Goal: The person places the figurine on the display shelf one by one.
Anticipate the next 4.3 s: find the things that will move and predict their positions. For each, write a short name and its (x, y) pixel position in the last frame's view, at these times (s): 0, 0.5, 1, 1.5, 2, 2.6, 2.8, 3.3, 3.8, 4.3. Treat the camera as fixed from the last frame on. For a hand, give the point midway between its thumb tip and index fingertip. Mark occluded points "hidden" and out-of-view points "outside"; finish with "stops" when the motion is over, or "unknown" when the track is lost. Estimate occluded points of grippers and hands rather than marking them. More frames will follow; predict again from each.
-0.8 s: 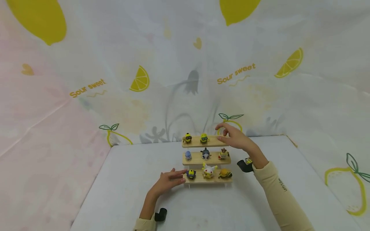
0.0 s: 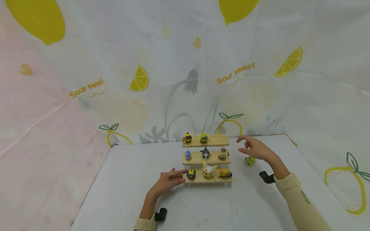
small yellow minion figurine: (250, 160) (250, 160) (250, 159) (251, 158) (251, 158) (253, 155) (253, 153) (250, 146) (241, 137) (229, 134)
right hand: (235, 147) (243, 156) (248, 165) (248, 163) (251, 163) (251, 158) (251, 155) (248, 147) (238, 138) (226, 135)

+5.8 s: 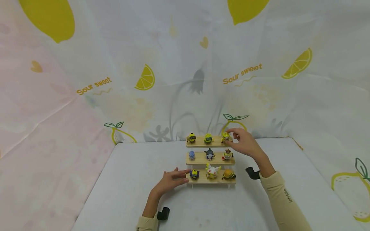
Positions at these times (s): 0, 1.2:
right hand: (223, 138) (236, 144)

